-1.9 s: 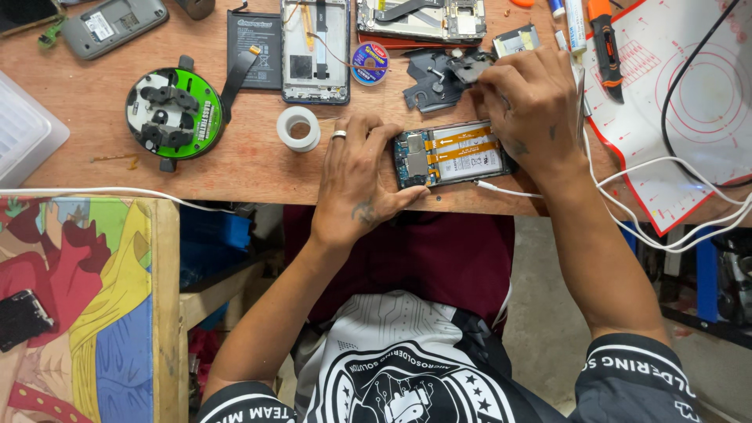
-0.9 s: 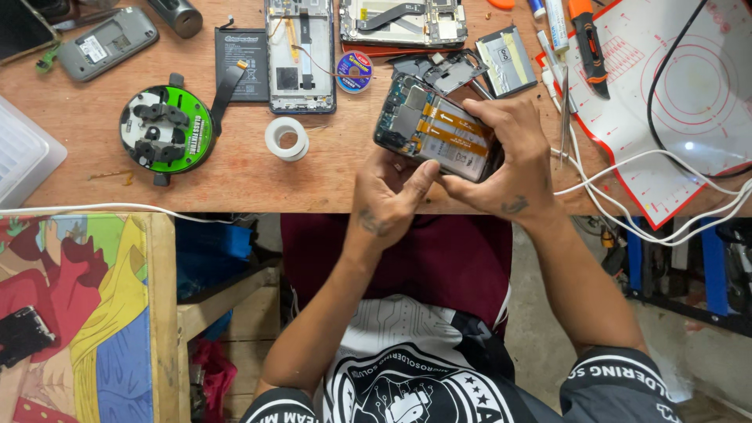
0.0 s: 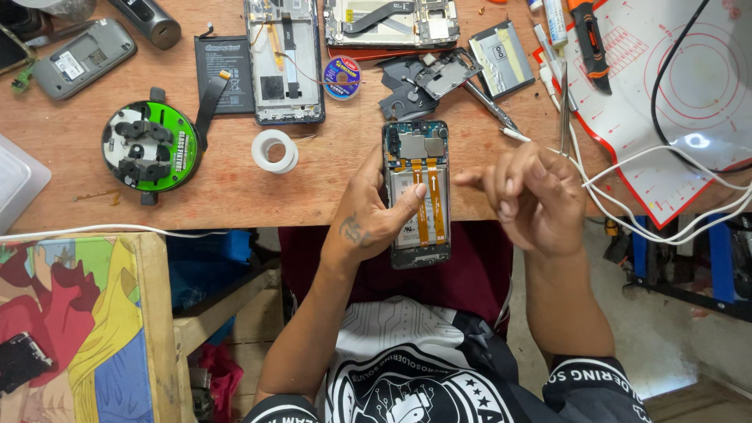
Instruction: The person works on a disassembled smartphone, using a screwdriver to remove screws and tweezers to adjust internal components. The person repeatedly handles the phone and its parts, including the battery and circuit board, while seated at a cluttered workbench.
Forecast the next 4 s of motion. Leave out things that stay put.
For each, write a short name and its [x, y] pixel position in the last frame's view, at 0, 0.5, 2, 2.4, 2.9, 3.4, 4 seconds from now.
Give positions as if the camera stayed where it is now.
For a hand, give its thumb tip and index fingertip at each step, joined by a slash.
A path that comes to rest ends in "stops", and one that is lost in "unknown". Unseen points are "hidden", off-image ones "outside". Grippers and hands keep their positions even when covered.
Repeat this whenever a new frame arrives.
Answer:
left hand: [424, 186]/[422, 153] [428, 190]/[425, 155] [414, 169]/[418, 157] [410, 170]/[417, 161] [426, 187]/[427, 160] [423, 187]/[427, 162] [411, 178]/[423, 160]
right hand: [540, 166]/[519, 193] [496, 157]/[476, 192] [530, 138]/[482, 169] [525, 150]/[476, 172] [513, 136]/[475, 159] [534, 124]/[492, 150] [510, 171]/[474, 164]

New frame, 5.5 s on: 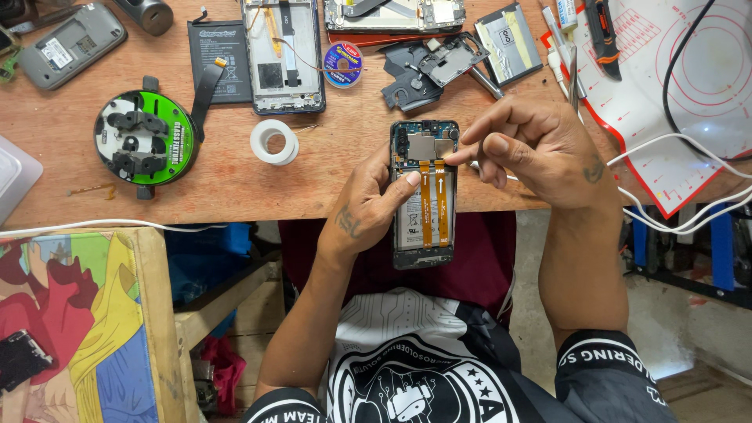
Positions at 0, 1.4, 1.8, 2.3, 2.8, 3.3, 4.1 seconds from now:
left hand: [418, 176]/[429, 157] [418, 172]/[425, 138] [422, 175]/[424, 139] [418, 173]/[428, 143] [418, 173]/[427, 147] [418, 176]/[428, 146] [414, 172]/[423, 148]
right hand: [492, 138]/[472, 137] [521, 148]/[511, 146] [505, 161]/[496, 148] [543, 122]/[530, 126] [549, 132]/[532, 134] [531, 134]/[517, 136] [524, 140]/[514, 135]

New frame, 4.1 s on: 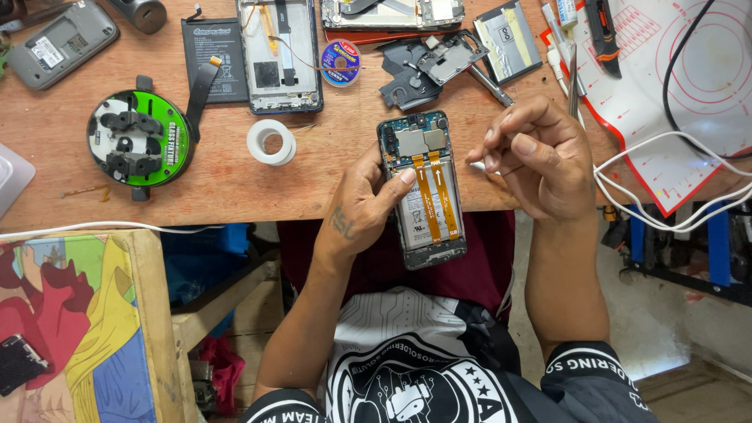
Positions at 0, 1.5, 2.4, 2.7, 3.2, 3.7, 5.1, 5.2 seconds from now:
left hand: [412, 173]/[421, 148] [417, 173]/[418, 153] [416, 179]/[417, 154] [421, 179]/[418, 155] [422, 170]/[421, 156] [416, 183]/[420, 159] [393, 160]/[417, 143] [401, 163]/[419, 142]
right hand: [523, 140]/[513, 135] [433, 174]/[439, 117] [432, 180]/[435, 126] [432, 179]/[436, 129] [437, 178]/[436, 128] [446, 178]/[451, 123] [433, 151]/[445, 93] [435, 153]/[449, 97]

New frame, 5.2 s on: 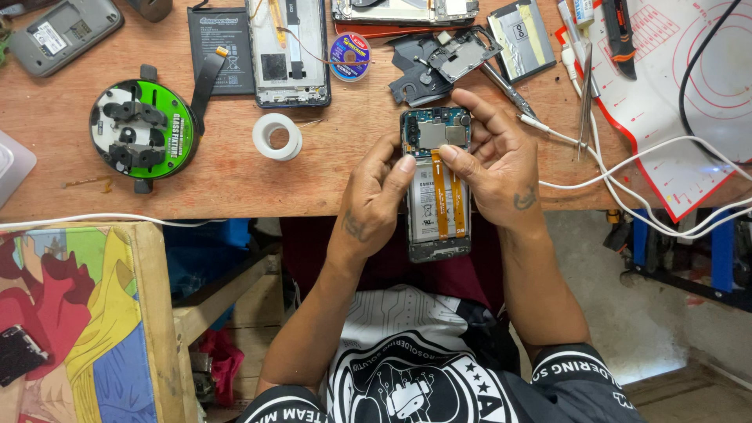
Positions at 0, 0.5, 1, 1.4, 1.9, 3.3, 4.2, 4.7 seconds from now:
opened smartphone with orange flex cables: [437, 184] [437, 180] [436, 181] [434, 182] [435, 180] [414, 108] [412, 103] [458, 83]
white charging cable: [619, 166] [619, 166] [619, 166] [619, 166] [619, 166] [618, 162] [657, 179] [645, 165]
left hand: [409, 160]/[427, 139] [425, 170]/[426, 139] [425, 169]/[426, 138] [423, 167]/[426, 147] [422, 163]/[425, 141] [437, 121]/[398, 106] [438, 118]/[401, 104] [448, 134]/[383, 79]
right hand: [443, 151]/[458, 93] [440, 157]/[459, 95] [433, 157]/[455, 99] [431, 159]/[457, 102] [427, 154]/[454, 94] [486, 173]/[495, 158] [492, 187]/[512, 148] [505, 138]/[514, 115]

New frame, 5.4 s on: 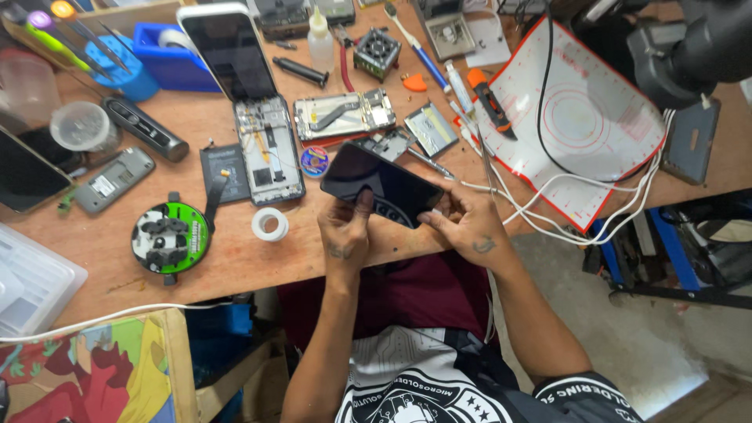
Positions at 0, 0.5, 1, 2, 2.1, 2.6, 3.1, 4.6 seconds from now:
white charging cable: [525, 203] [538, 199] [543, 200] [542, 199] [543, 198] [544, 197] [545, 197] [539, 200]
left hand: [370, 191]/[373, 192] [366, 191]/[370, 197] [369, 193]/[373, 203] [365, 193]/[369, 201] [365, 192]/[369, 202] [367, 192]/[372, 205] [367, 193]/[372, 207] [370, 194]/[373, 213]
right hand: [423, 221]/[425, 178] [437, 220]/[438, 207] [434, 215]/[436, 204] [433, 211]/[433, 186] [435, 215]/[428, 175] [434, 217]/[426, 184] [433, 219]/[426, 183] [425, 212]/[429, 198]

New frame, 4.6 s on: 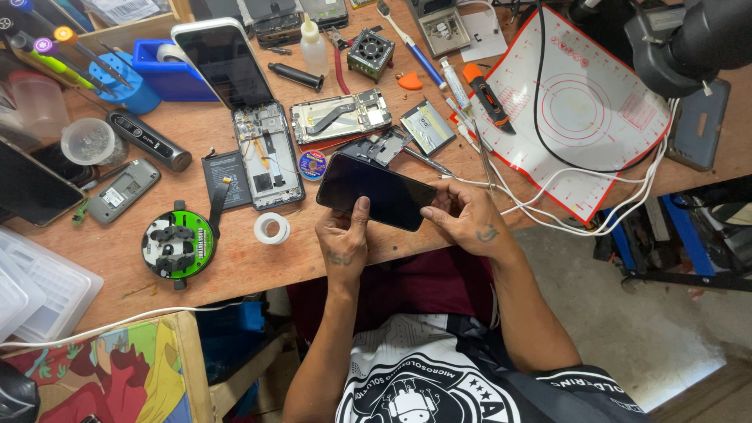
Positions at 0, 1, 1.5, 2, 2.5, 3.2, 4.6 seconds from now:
opened smartphone with orange flex cables: [376, 193] [369, 191] [368, 191] [367, 192] [367, 193] [384, 202] [381, 230]
white charging cable: [535, 197] [537, 199] [538, 200] [536, 201] [534, 200] [548, 221] [548, 221]
left hand: [365, 198]/[370, 216] [358, 198]/[366, 208] [358, 196]/[366, 213] [356, 197]/[363, 206] [353, 198]/[360, 211] [370, 209]/[377, 209] [374, 233]/[379, 212]
right hand: [422, 213]/[425, 199] [429, 218]/[432, 208] [429, 218]/[432, 207] [423, 221]/[425, 209] [429, 220]/[429, 212] [431, 231]/[433, 199] [402, 208]/[403, 217]

